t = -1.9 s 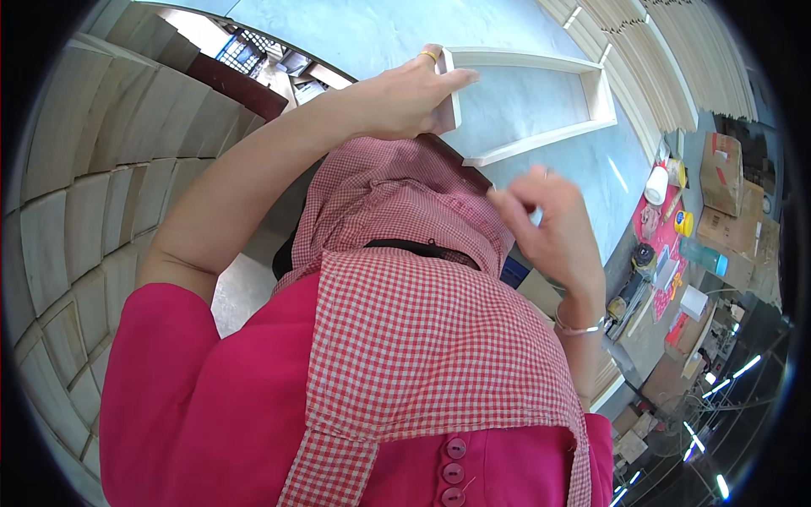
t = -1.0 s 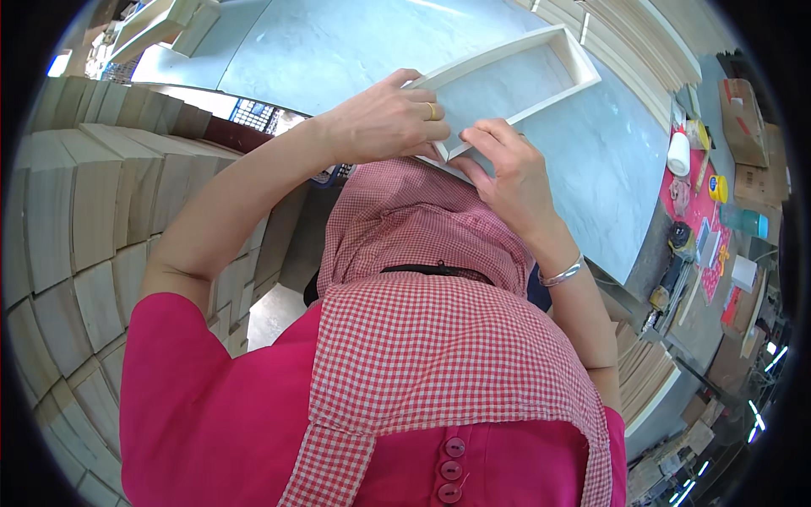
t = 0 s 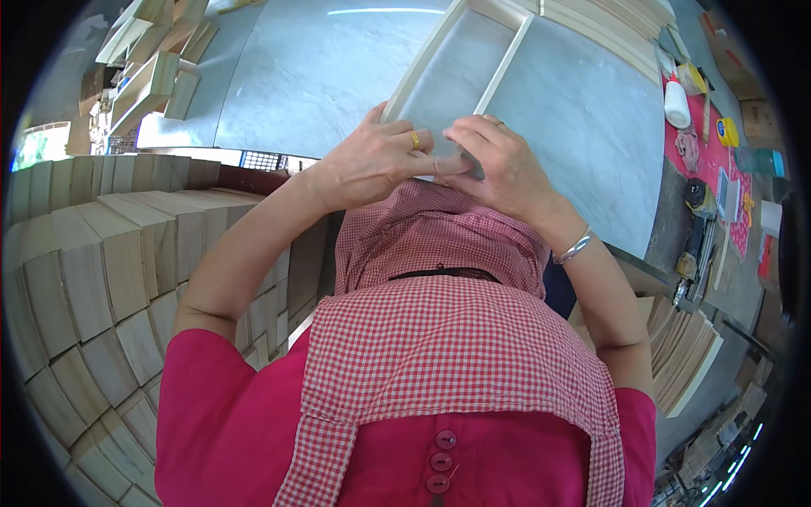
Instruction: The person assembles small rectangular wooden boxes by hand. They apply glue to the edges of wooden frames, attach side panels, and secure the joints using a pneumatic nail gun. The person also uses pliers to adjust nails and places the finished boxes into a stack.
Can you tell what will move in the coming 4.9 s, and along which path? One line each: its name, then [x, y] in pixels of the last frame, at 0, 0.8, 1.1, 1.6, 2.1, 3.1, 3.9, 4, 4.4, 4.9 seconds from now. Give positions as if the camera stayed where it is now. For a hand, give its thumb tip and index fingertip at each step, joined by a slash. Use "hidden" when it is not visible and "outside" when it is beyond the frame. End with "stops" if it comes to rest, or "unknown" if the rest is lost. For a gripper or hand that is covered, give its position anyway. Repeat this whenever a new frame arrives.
rectangular wooden box frame: [459, 74] [353, 38] [347, 62] [349, 63] [346, 65] [347, 63] [349, 65] [347, 63] stops
left hand: [412, 161]/[455, 164] [383, 123]/[373, 87] [379, 153]/[371, 126] [384, 150]/[369, 126] [379, 148]/[365, 128] [351, 98]/[362, 108] [363, 110]/[346, 93] [371, 128]/[345, 93] [380, 142]/[378, 110] [381, 138]/[383, 112]
right hand: [444, 176]/[452, 136] [418, 116]/[383, 79] [405, 141]/[380, 109] [406, 139]/[385, 106] [399, 140]/[384, 104] [399, 140]/[384, 108] [399, 139]/[386, 110] [398, 139]/[385, 109] [398, 140]/[385, 107] [647, 172]/[665, 158]

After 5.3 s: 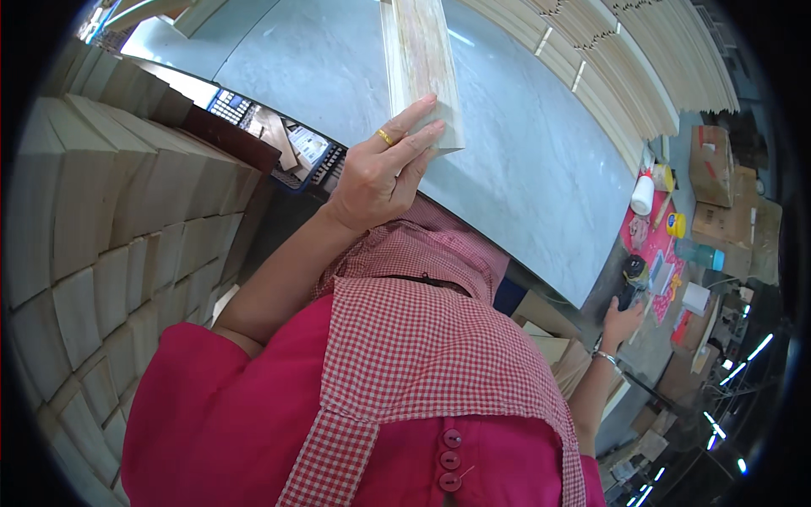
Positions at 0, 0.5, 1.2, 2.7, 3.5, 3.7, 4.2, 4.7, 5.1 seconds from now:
rectangular wooden box frame: [421, 66] [426, 66] [430, 78] [427, 69] [426, 72] [425, 73] [426, 69] [430, 48] [451, 40]
yellow pneumatic nail gun: [632, 284] [655, 260] [557, 163] [498, 151] [413, 142] [420, 152] [412, 159] [546, 202] [672, 264]
left hand: [426, 148]/[442, 125] [434, 151]/[446, 128] [435, 153]/[448, 127] [430, 158]/[435, 96] [425, 154]/[441, 99] [428, 155]/[437, 96] [430, 156]/[435, 93] [438, 141]/[443, 64] [478, 103]/[491, 22]
right hand: [614, 300]/[636, 299] [644, 277]/[651, 273] [558, 226]/[582, 181] [538, 215]/[563, 172] [506, 219]/[534, 183] [497, 236]/[523, 204] [521, 218]/[540, 194] [544, 232]/[560, 228] [601, 240]/[605, 241]

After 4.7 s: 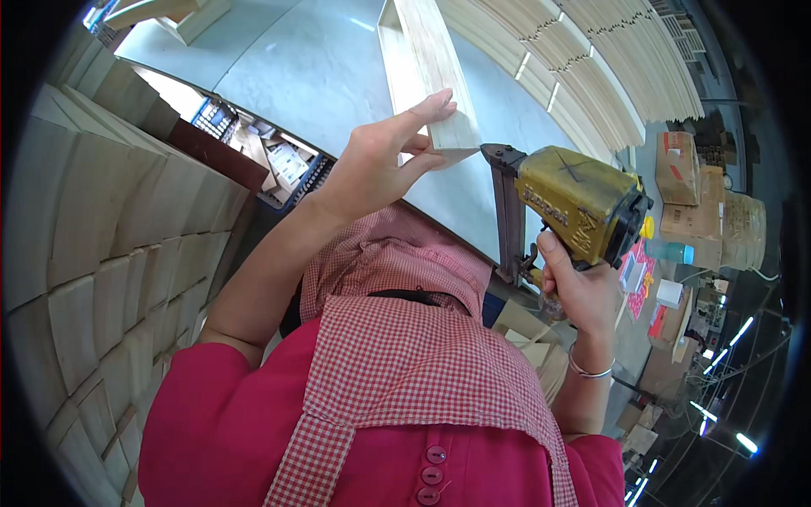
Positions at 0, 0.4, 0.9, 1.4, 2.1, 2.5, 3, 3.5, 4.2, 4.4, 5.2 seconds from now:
rectangular wooden box frame: [428, 74] [449, 68] [461, 103] [448, 121] [448, 153] [449, 144] stops
yellow pneumatic nail gun: [566, 205] [616, 229] [604, 276] [602, 278] stops
white glue bottle with red nozzle: hidden hidden [615, 201] [615, 201] [613, 197] [647, 209] [561, 177] [462, 147] [465, 109] [470, 102] [564, 170]
left hand: [439, 160]/[448, 91] [482, 127]/[495, 56] [517, 191]/[532, 163] [437, 146]/[450, 137] [464, 178]/[474, 167] [465, 193]/[471, 176] [470, 231]/[488, 201] [461, 233]/[472, 213] [464, 229]/[472, 209] [464, 228]/[473, 206] [456, 231]/[469, 206]
right hand: [536, 237]/[547, 234] [583, 241]/[585, 243] [592, 293]/[611, 283] [592, 292]/[609, 287] [601, 194]/[619, 209] [647, 208]/[649, 223] [577, 189]/[581, 174] [469, 153]/[491, 127] [470, 104]/[490, 101] [475, 95]/[497, 95] [571, 165]/[580, 169]

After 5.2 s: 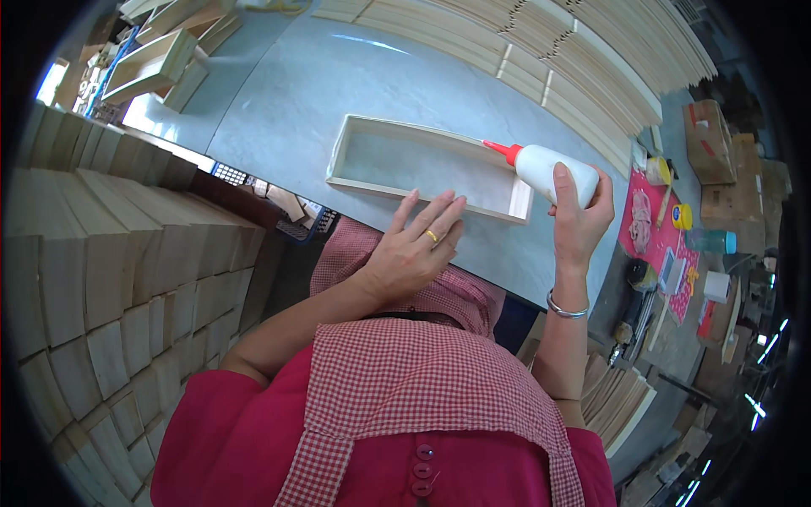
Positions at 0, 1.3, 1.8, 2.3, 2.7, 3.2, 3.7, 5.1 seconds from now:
white glue bottle with red nozzle: [551, 174] [509, 221] [420, 190] [507, 218] [565, 249] [589, 255] [656, 194] [640, 190]
left hand: [447, 256]/[456, 229] [446, 266]/[457, 243] [425, 279]/[432, 264] [431, 277]/[437, 265] [430, 271]/[438, 264] [432, 274]/[442, 262] [445, 229]/[474, 198] [506, 274]/[539, 217]
right hand: [560, 165]/[578, 167] [526, 219]/[538, 204] [423, 185]/[454, 164] [517, 212]/[537, 200] [576, 244]/[589, 236] [600, 252]/[610, 248] [640, 197]/[654, 210] [578, 412]/[596, 405]

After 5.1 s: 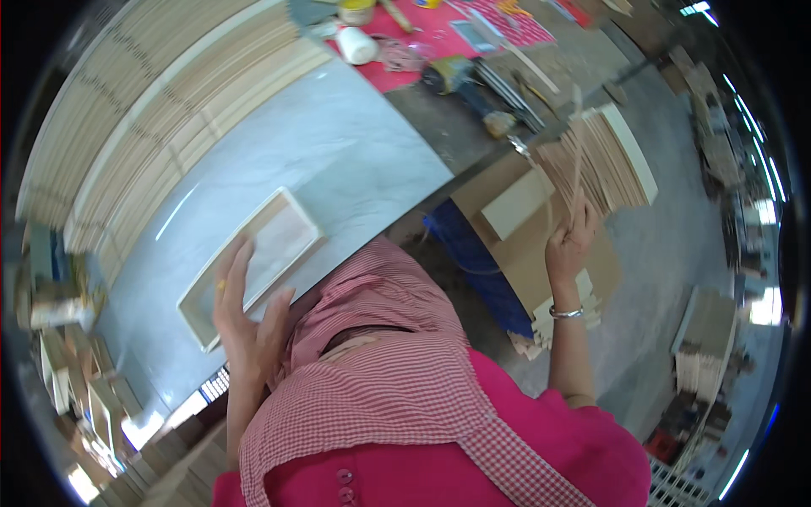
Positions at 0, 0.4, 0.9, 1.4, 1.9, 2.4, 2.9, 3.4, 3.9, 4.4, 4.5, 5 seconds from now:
rectangular wooden box frame: [248, 266] [248, 266] [248, 266] [253, 272] [251, 276] [253, 275] [248, 258] [249, 246] [253, 256] stops
yellow pneumatic nail gun: [466, 89] [466, 89] [466, 89] [466, 89] [466, 89] [466, 89] [466, 89] [451, 81] [467, 56] [390, 140] [384, 141] [380, 151]
thin rectangular wooden panel: [577, 165] [251, 254] [217, 278] [223, 290] [228, 286] [239, 274] [243, 253] [247, 239] [248, 250] stops
left hand: [286, 285]/[247, 233] [206, 295]/[219, 270] [201, 350]/[188, 340] [214, 348]/[206, 343] [214, 348]/[207, 344] [209, 352]/[204, 348] [215, 349]/[211, 349] [240, 296]/[209, 288] [300, 230]/[262, 211] [299, 221]/[263, 206] [299, 220]/[263, 205] [297, 226]/[258, 210]
right hand: [561, 220]/[565, 196] [352, 231]/[290, 196] [297, 241]/[226, 220] [301, 257]/[244, 228] [300, 257]/[245, 226] [338, 234]/[339, 226] [329, 210]/[340, 207] [443, 100]/[454, 73] [469, 88]/[480, 74] [381, 188]/[388, 147] [374, 188]/[382, 147] [371, 200]/[387, 179]

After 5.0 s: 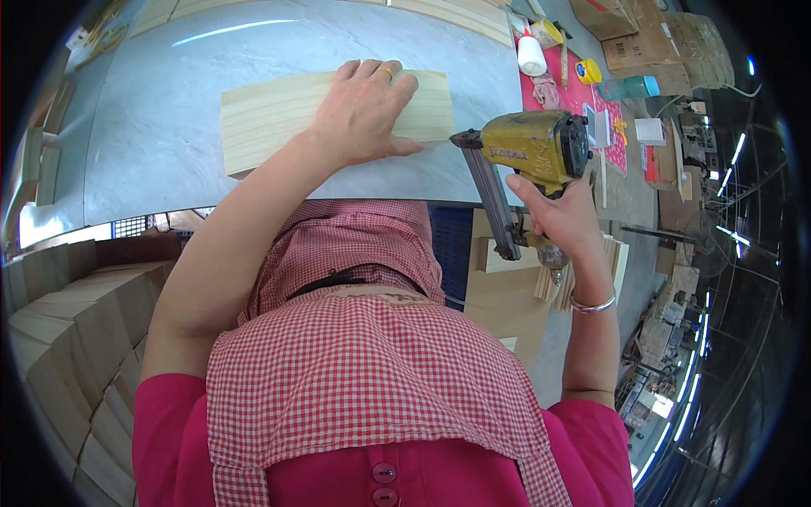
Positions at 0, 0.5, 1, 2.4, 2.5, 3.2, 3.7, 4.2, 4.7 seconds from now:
rectangular wooden box frame: [337, 124] [368, 123] [374, 124] [371, 129] [358, 116] [313, 100] [318, 104] stops
yellow pneumatic nail gun: [527, 155] [522, 146] [511, 146] [405, 158] [409, 161] [479, 176] [467, 180] [475, 170] [465, 148]
thin rectangular wooden panel: [337, 117] [371, 114] [375, 116] [374, 113] [361, 105] [323, 88] [328, 95] [329, 97] [329, 102]
left hand: [410, 138]/[397, 94] [309, 159]/[298, 116] [326, 158]/[314, 114] [311, 176]/[294, 125] [307, 180]/[279, 118] [231, 48]/[218, 39] [224, 38]/[219, 44] stops
right hand: [510, 183]/[520, 177] [506, 178]/[516, 161] [490, 177]/[502, 170] [399, 217]/[408, 170] [403, 219]/[411, 170] [465, 216]/[479, 187] [449, 222]/[471, 197] [455, 212]/[468, 184] [453, 193]/[469, 159]

